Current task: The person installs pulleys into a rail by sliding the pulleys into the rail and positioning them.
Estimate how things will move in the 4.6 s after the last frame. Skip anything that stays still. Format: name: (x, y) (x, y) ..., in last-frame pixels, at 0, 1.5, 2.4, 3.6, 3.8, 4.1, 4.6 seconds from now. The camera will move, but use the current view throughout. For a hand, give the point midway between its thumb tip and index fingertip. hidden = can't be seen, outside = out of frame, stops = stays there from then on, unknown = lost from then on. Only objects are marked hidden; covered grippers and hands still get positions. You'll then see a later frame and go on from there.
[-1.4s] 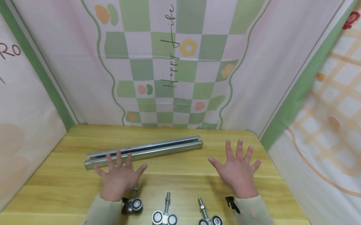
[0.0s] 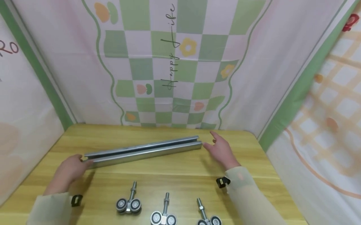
long silver metal rail: (144, 152) (144, 149) (158, 146) (166, 149) (166, 150) (166, 151) (166, 155)
left hand: (94, 157) (97, 157) (116, 148) (124, 147) (124, 148) (123, 150) (121, 155)
right hand: (214, 136) (202, 140) (213, 141) (222, 147) (222, 148) (223, 150) (224, 155)

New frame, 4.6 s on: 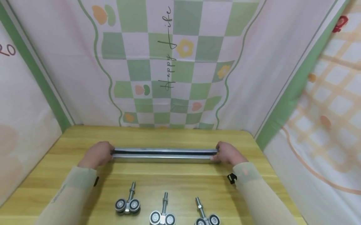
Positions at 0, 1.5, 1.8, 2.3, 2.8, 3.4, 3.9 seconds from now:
right hand: (221, 154) (222, 157) (225, 153) (211, 177) (208, 187) (205, 195) (205, 205)

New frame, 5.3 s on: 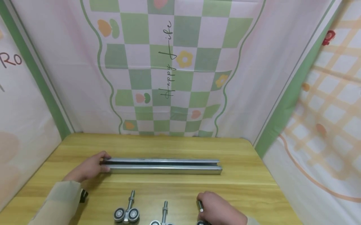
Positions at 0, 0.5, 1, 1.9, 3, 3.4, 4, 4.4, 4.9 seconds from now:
steel wheeled pulley with bolt: (203, 219) (204, 217) (204, 217) (206, 217) (208, 214) (210, 206) (210, 199) stops
right hand: (207, 215) (206, 208) (206, 207) (208, 202) (210, 196) (213, 191) (220, 192) (217, 187) (219, 191)

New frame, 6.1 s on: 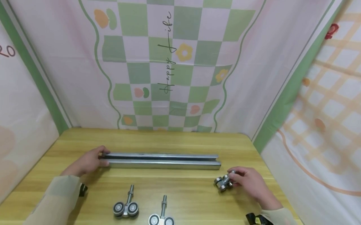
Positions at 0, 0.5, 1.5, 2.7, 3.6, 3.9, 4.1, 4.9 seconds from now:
steel wheeled pulley with bolt: (225, 182) (234, 177) (238, 167) (228, 162) (225, 162) (223, 162) stops
right hand: (235, 173) (246, 168) (250, 158) (236, 155) (232, 155) (231, 154) (229, 154) (229, 151)

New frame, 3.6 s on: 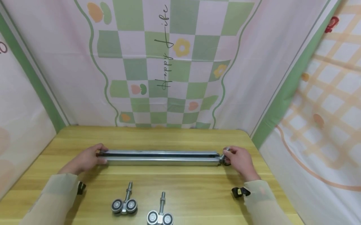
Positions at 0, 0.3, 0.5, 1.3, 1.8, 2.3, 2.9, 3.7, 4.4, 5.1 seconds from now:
steel wheeled pulley with bolt: (223, 159) (222, 158) (221, 158) (220, 158) (220, 158) (218, 158) (215, 156) (200, 155) (189, 155) (178, 154)
right hand: (231, 151) (229, 151) (227, 151) (227, 147) (227, 148) (227, 148) (224, 148) (208, 148) (195, 148) (184, 149)

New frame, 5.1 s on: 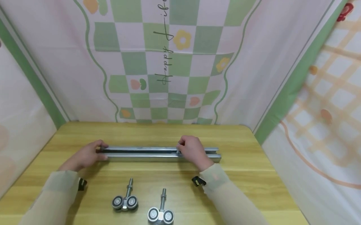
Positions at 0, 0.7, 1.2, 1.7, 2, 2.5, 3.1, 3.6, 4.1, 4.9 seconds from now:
steel wheeled pulley with bolt: (179, 151) (168, 151) (156, 151) (146, 151) (140, 151) (134, 150) (124, 150) (117, 150) (112, 150) (107, 151)
right hand: (185, 146) (174, 146) (166, 149) (157, 150) (150, 150) (143, 149) (133, 149) (126, 148) (121, 149) (118, 149)

